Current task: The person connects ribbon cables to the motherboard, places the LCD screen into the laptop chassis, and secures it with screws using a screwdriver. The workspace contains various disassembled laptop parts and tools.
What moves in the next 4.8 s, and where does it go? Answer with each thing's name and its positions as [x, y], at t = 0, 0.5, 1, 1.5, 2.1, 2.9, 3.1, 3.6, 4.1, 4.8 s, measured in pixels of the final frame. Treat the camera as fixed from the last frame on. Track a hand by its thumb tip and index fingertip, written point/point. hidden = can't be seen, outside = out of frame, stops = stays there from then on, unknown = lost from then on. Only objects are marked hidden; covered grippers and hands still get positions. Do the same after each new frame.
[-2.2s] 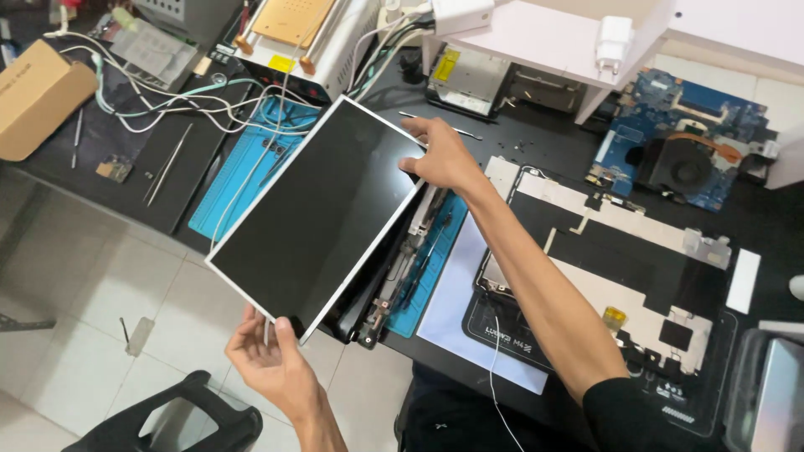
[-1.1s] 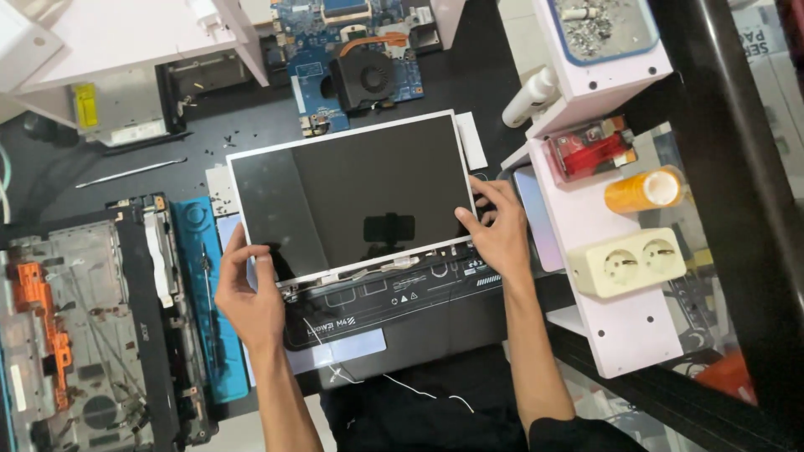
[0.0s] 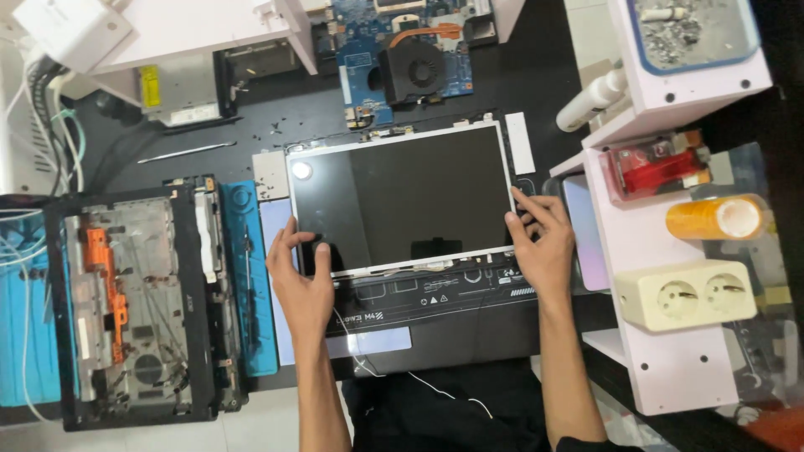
thin metal hinge bracket: [160, 311] [160, 311] [160, 311] [160, 311] [160, 311] [160, 311] [160, 311] [151, 295] [249, 262] [405, 210]
left hand: [323, 248]/[312, 239] [323, 250]/[312, 240] [324, 250]/[303, 237] [331, 248]/[320, 228] [337, 249]/[325, 227] [340, 256]/[316, 220] [263, 272]/[249, 254] [154, 340]/[152, 345] [222, 310]/[215, 300] [390, 285]/[396, 280]
right hand: [508, 218]/[513, 190] [512, 216]/[518, 188] [507, 224]/[517, 191] [505, 226]/[518, 190] [503, 222]/[514, 191] [392, 259]/[388, 208] [393, 261]/[389, 212] [391, 258]/[389, 211] [390, 257]/[391, 209] [403, 246]/[401, 243]

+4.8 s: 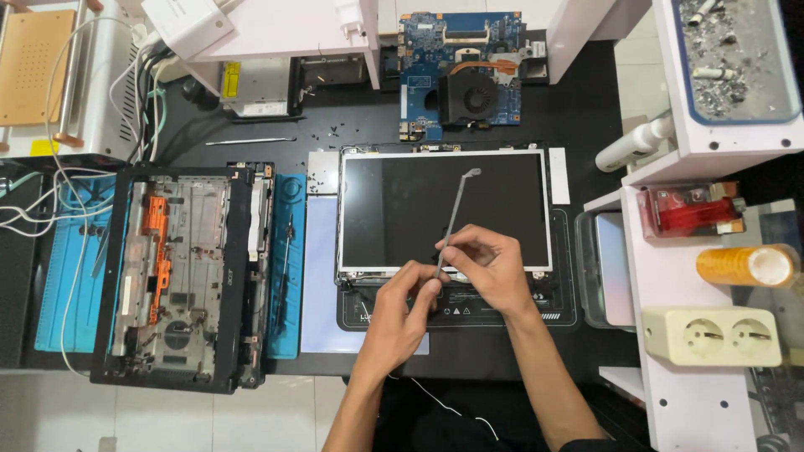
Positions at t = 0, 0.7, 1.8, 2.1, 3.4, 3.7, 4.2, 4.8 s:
thin metal hinge bracket: [452, 220] [446, 216] [428, 207] [393, 203] [337, 204] stops
left hand: [436, 282]/[441, 280] [436, 286]/[445, 284] [421, 294]/[426, 271] [383, 286]/[382, 270] [328, 250]/[326, 239] [332, 250]/[328, 237] [333, 250]/[330, 236] [333, 248]/[332, 246]
right hand: [449, 251]/[448, 248] [441, 254]/[441, 249] [428, 222]/[422, 216] [394, 219]/[389, 212] [365, 236]/[359, 223] [365, 237]/[359, 224] [377, 248]/[342, 225] [376, 245]/[336, 221]

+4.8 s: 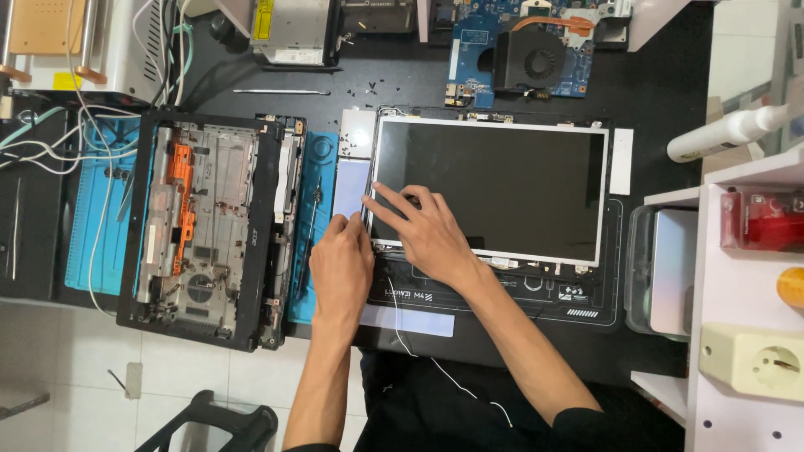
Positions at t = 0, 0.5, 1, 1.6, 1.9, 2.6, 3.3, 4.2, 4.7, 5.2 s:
thin metal hinge bracket: [372, 173] [371, 175] [370, 177] [367, 178] [372, 174] [408, 181] [472, 174] [608, 207] stops
left hand: [361, 227]/[359, 224] [358, 227]/[356, 222] [355, 225]/[358, 212] [352, 249]/[351, 246] [364, 249]/[357, 245] [392, 279]/[410, 256] [457, 260]/[475, 248] [579, 306]/[609, 292] [589, 302]/[616, 289] [592, 302]/[609, 289]
right hand: [407, 228]/[367, 198] [405, 230]/[364, 197] [405, 228]/[361, 200] [402, 231]/[359, 202] [397, 227]/[370, 195] [412, 207]/[405, 195] [587, 239]/[605, 212] [590, 248]/[608, 222] [589, 248]/[605, 222] [614, 246]/[618, 226]

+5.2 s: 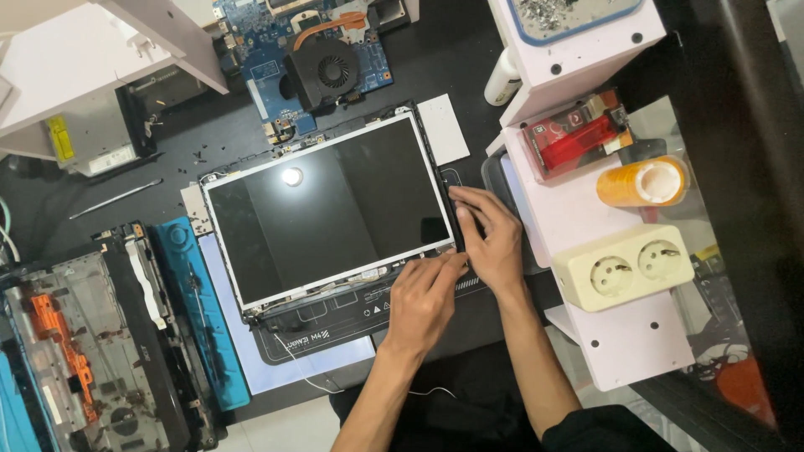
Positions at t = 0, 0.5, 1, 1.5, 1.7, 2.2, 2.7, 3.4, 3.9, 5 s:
left hand: [460, 271]/[464, 255] [464, 270]/[455, 256] [464, 268]/[448, 261] [464, 271]/[448, 258] [445, 244]/[440, 229] [396, 132]/[402, 108] [397, 135]/[399, 111] [400, 146]/[405, 113] [398, 148]/[409, 118] [435, 216]/[408, 117]
right hand: [462, 208]/[456, 189] [468, 209]/[454, 195] [457, 214]/[454, 194] [450, 217]/[446, 194] [447, 217]/[444, 193] [448, 218]/[443, 195] [446, 217]/[438, 192] [443, 220]/[435, 194] [442, 221]/[438, 203] [455, 235]/[444, 220]

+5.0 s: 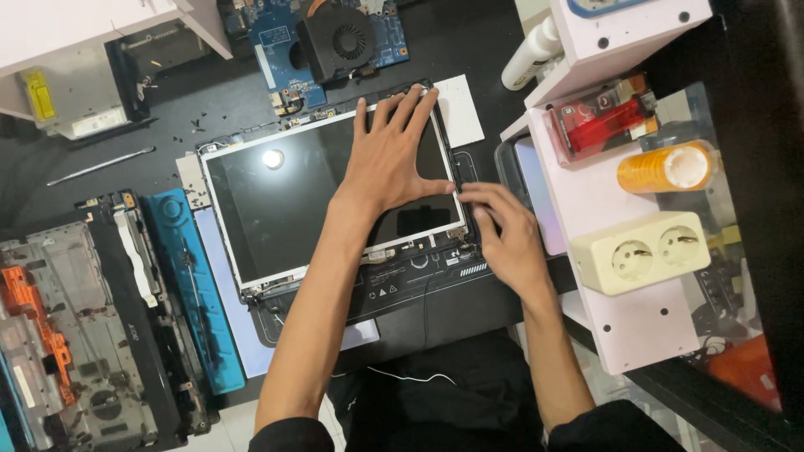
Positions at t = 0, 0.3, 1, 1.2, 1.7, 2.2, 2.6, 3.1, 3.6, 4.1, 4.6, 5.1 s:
black-handled screwdriver: [199, 308] [199, 308] [199, 308] [199, 308] [199, 308] [199, 308] [199, 308] [199, 308] [189, 297] [192, 293] [175, 295] [179, 284]
left hand: [451, 194]/[431, 88] [451, 195]/[437, 88] [453, 196]/[440, 90] [451, 209]/[443, 93] [451, 208]/[446, 91] [452, 207]/[446, 88] [424, 136]/[411, 57] [371, 149]/[361, 99] [196, 326]/[187, 341] [194, 321]/[190, 338] [159, 324]/[156, 333] [165, 316]/[162, 324]
right hand: [473, 214]/[463, 198] [472, 258]/[470, 229] [474, 256]/[467, 227] [475, 253]/[466, 226] [473, 256]/[458, 226] [475, 255]/[459, 227] [447, 226]/[451, 200] [415, 136]/[409, 113] [416, 110]/[409, 99] stops

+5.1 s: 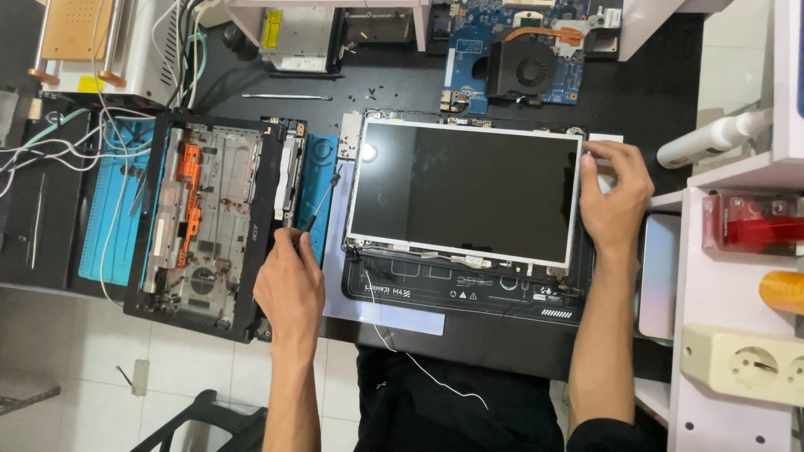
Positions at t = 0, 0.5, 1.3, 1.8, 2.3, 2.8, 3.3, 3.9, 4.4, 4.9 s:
black-handled screwdriver: [314, 216] [318, 213] [471, 224] [485, 213] [493, 202] [502, 189] [502, 184] [510, 173] [563, 112] [574, 105]
left hand: [304, 235]/[297, 240] [308, 231]/[301, 238] [441, 247]/[440, 237] [452, 234]/[453, 225] [468, 214]/[469, 208] [488, 194]/[491, 184] [486, 186]/[491, 176] [504, 169]/[504, 162] [561, 101]/[557, 94] [575, 83]/[572, 78]
right hand: [586, 158]/[588, 144] [587, 159]/[588, 143] [543, 205]/[541, 191] [565, 190]/[556, 186] [565, 191]/[568, 184] [571, 186]/[573, 180] [576, 184]/[576, 178] [576, 181]/[577, 175] [583, 160]/[611, 128] [586, 159]/[605, 129]

